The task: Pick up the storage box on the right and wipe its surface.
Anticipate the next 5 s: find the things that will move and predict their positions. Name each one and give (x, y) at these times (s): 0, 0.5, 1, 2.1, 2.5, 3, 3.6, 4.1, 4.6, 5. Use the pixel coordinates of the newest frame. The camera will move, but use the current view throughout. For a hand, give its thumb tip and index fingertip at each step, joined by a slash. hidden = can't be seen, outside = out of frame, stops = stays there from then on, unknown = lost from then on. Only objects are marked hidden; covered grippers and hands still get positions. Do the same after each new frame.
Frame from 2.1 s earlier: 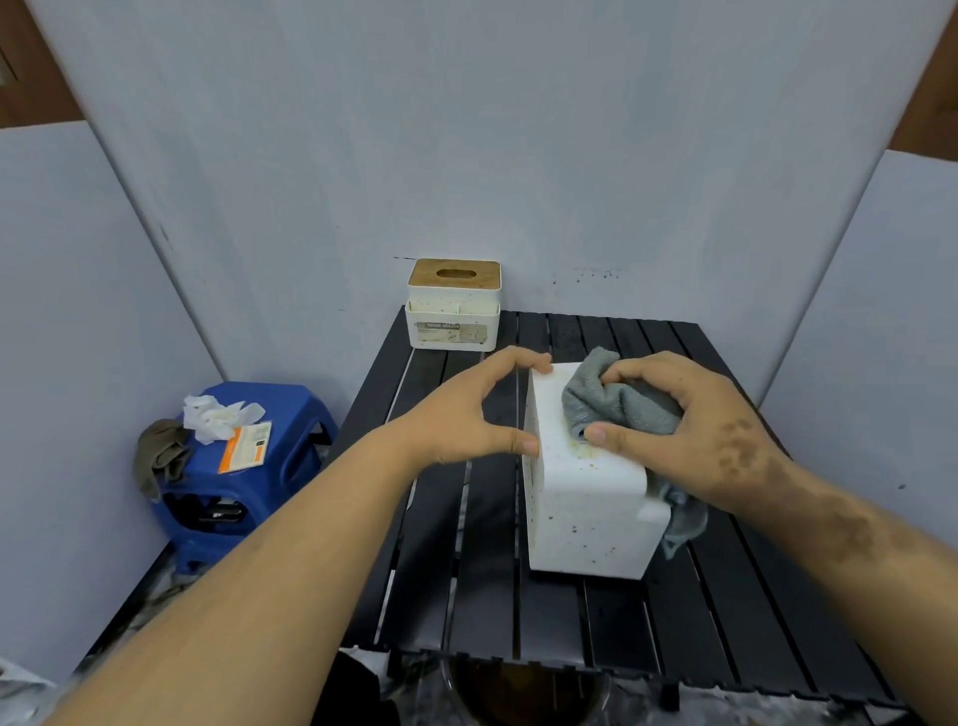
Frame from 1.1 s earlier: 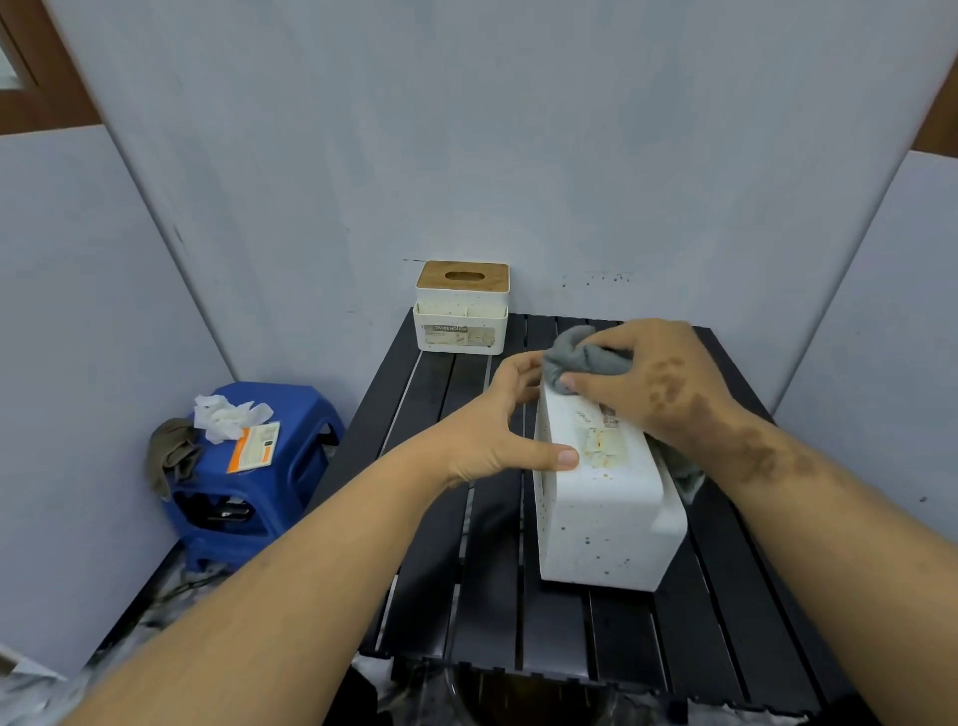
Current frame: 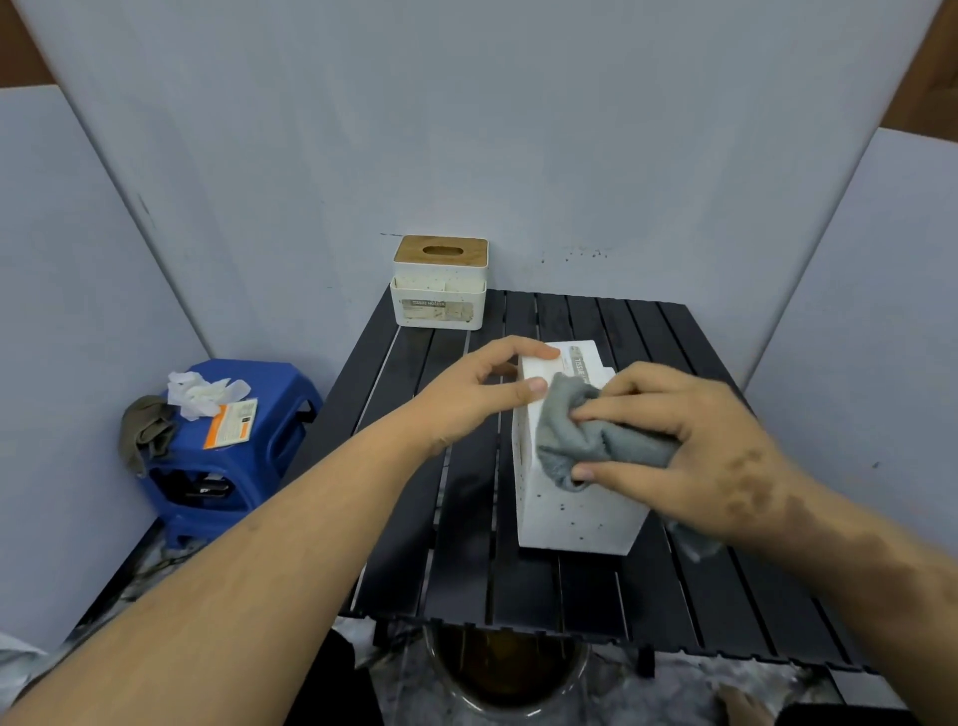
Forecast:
white plastic storage box: (576, 449) (573, 451) (575, 449) (585, 450) (588, 451) (592, 456) (600, 461) (603, 460) (600, 460) (609, 459)
grey cleaning cloth: (593, 440) (559, 464) (547, 468) (619, 462) (629, 437) (650, 390) (566, 346) (627, 355) (695, 423) (689, 411)
left hand: (543, 381)/(552, 357) (546, 386)/(559, 357) (547, 386)/(559, 359) (555, 386)/(570, 357) (557, 384)/(558, 340) (578, 426)/(549, 354) stops
right hand: (580, 480)/(563, 427) (568, 488)/(541, 460) (563, 489)/(555, 478) (620, 479)/(604, 457) (607, 453)/(591, 419) (609, 370)/(613, 348) (547, 355)/(576, 363) (590, 346)/(604, 349) (676, 451)/(658, 415) (649, 412)/(647, 383)

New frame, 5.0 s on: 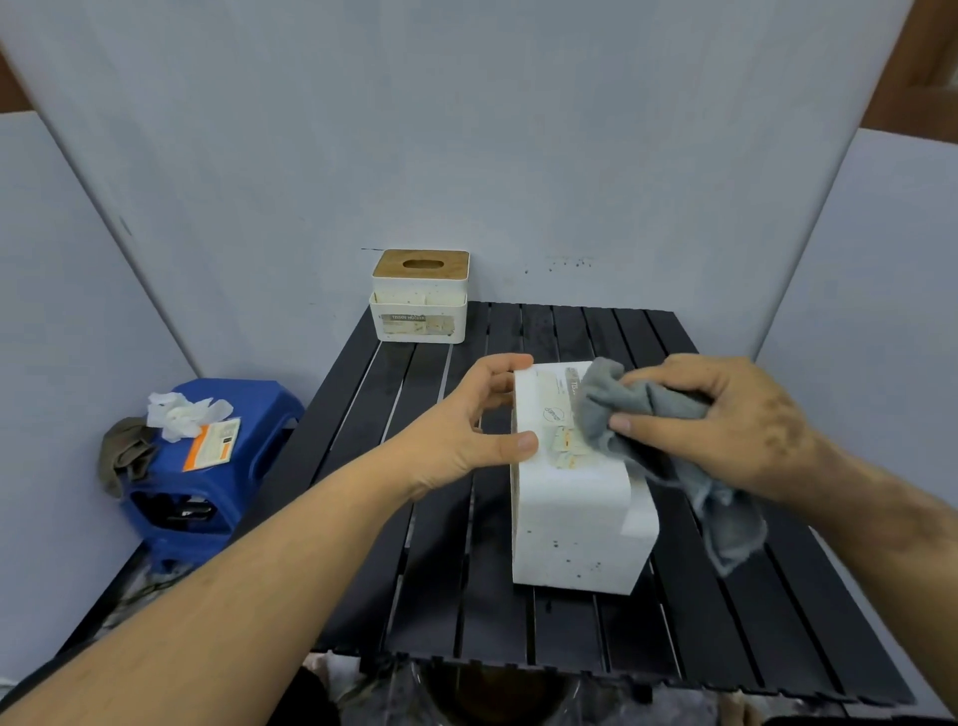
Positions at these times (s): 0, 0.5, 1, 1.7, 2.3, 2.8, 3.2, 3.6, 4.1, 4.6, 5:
white plastic storage box: (578, 479) (581, 477) (579, 472) (597, 471) (618, 476) (636, 496) (603, 441) (562, 430) (512, 420) (485, 415) (495, 412)
grey cleaning cloth: (653, 428) (629, 406) (683, 536) (590, 524) (797, 542) (758, 541) (716, 485) (667, 443) (598, 417) (552, 413) (578, 423)
left hand: (548, 446)/(534, 369) (546, 448)/(533, 365) (555, 444)/(537, 365) (586, 449)/(551, 369) (587, 433)/(594, 338) (573, 487)/(671, 441) (546, 449)/(599, 359) (525, 476)/(528, 365) (514, 474)/(484, 363) (505, 474)/(462, 375) (527, 483)/(477, 382)
right hand: (611, 430)/(609, 400) (591, 397)/(589, 376) (687, 578)/(648, 528) (597, 563)/(597, 538) (750, 521)/(764, 502) (726, 490)/(744, 481) (697, 455)/(728, 397) (647, 417)/(671, 359) (574, 408)/(592, 352) (529, 405)/(545, 373) (551, 399)/(563, 373)

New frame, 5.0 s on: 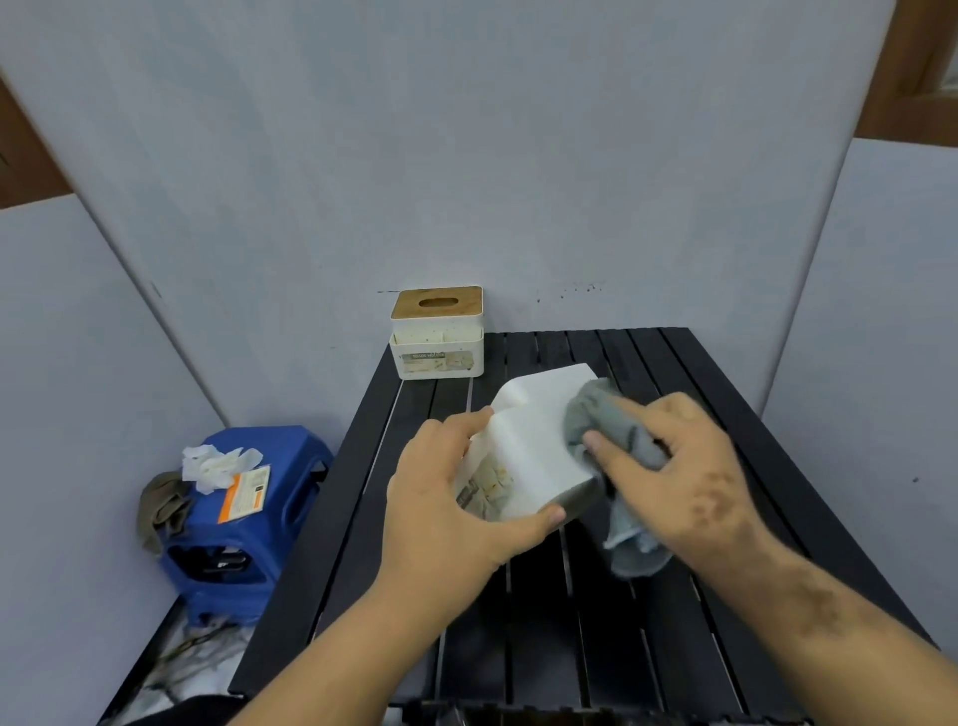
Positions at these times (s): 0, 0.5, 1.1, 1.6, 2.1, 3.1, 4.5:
white plastic storage box: (530, 452) (528, 457) (541, 461) (562, 479) (541, 467) (534, 457) (551, 465)
grey cleaning cloth: (611, 455) (568, 475) (624, 451) (651, 447) (615, 450) (557, 489) (547, 510)
left hand: (568, 521)/(510, 424) (551, 525)/(495, 435) (560, 548)/(508, 450) (571, 568)/(526, 451) (559, 551)/(511, 448) (547, 531)/(492, 442) (537, 545)/(503, 459)
right hand: (582, 434)/(591, 407) (544, 472)/(549, 420) (599, 415)/(598, 395) (619, 393)/(625, 409) (578, 433)/(591, 412) (530, 500)/(531, 427) (515, 521)/(517, 435)

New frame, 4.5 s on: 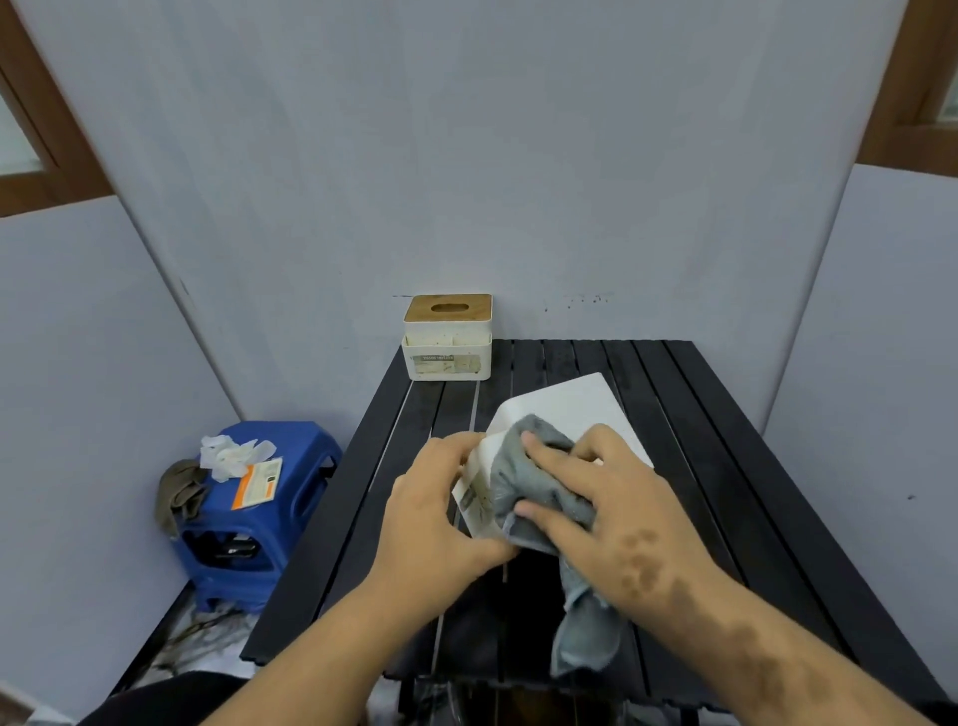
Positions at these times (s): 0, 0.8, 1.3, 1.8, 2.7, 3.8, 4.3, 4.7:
white plastic storage box: (548, 458) (557, 464) (559, 470) (561, 471) (594, 427) (562, 471) (573, 477) (548, 463)
grey cleaning cloth: (542, 497) (665, 474) (677, 473) (711, 497) (669, 421) (584, 445) (654, 430) (637, 458)
left hand: (532, 532)/(503, 450) (533, 516)/(497, 440) (527, 497)/(493, 430) (619, 471)/(579, 390) (576, 498)/(568, 352) (564, 564)/(528, 443) (576, 577)/(528, 450) (552, 553)/(499, 432)
right hand: (511, 506)/(516, 428) (642, 450)/(652, 404) (652, 444)/(645, 420) (671, 461)/(662, 450) (641, 424)/(658, 363) (556, 442)/(575, 396) (624, 401)/(639, 407) (608, 433)/(620, 422)

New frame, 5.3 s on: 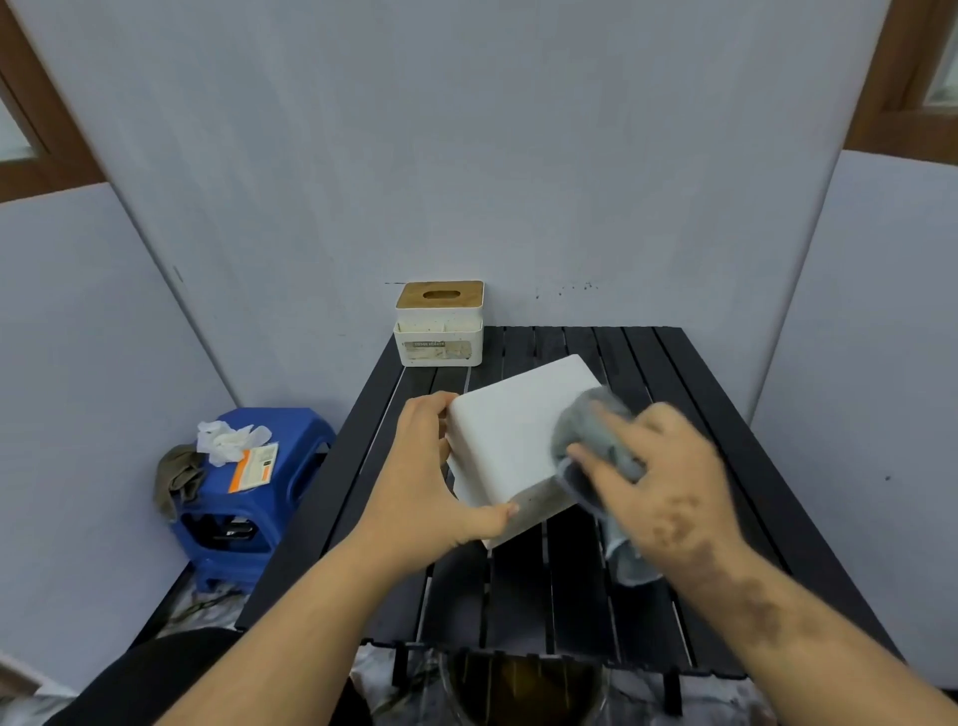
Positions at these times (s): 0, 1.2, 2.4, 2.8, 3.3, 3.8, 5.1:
white plastic storage box: (524, 446) (542, 466) (551, 431) (526, 451) (537, 478) (548, 478) (571, 470)
grey cleaning cloth: (596, 455) (759, 506) (551, 463) (548, 458) (580, 446) (612, 427) (635, 426)
left hand: (512, 511)/(475, 406) (580, 466)/(543, 370) (539, 527)/(487, 400) (544, 548)/(487, 415) (558, 572)/(501, 439) (578, 575)/(512, 442) (588, 573)/(531, 441)
right hand: (572, 445)/(588, 421) (696, 477)/(702, 468) (529, 485)/(539, 422) (528, 460)/(535, 413) (550, 428)/(554, 400) (583, 398)/(604, 398) (614, 398)/(627, 415)

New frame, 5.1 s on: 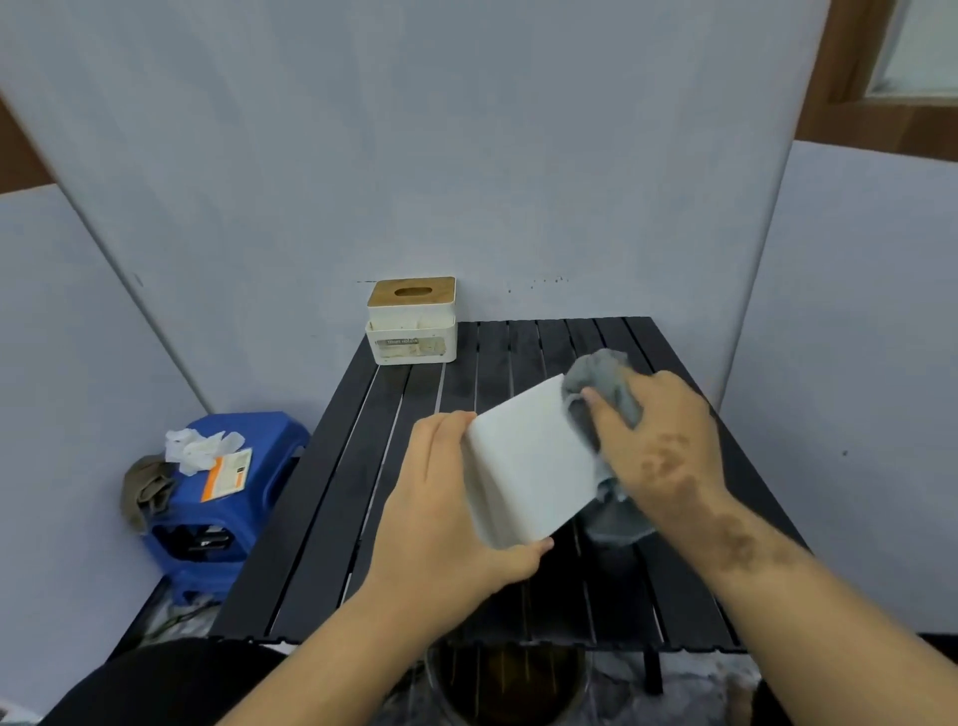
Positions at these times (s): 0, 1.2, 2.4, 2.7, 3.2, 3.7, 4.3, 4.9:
white plastic storage box: (539, 458) (506, 450) (520, 470) (517, 451) (515, 479) (516, 468) (504, 470) (512, 462)
grey cleaning cloth: (602, 413) (622, 447) (552, 418) (608, 429) (595, 415) (516, 419) (558, 400) (512, 480)
left hand: (558, 557)/(498, 431) (525, 529)/(452, 421) (545, 555)/(479, 436) (531, 535)/(461, 421) (487, 454)/(434, 416) (463, 423)/(449, 410) (458, 426)/(443, 414) (445, 420)/(436, 419)
right hand: (580, 386)/(594, 402) (604, 420)/(613, 414) (536, 419)/(536, 379) (588, 405)/(585, 388) (588, 400)/(594, 358) (514, 434)/(523, 381) (547, 404)/(561, 356) (504, 508)/(508, 447)

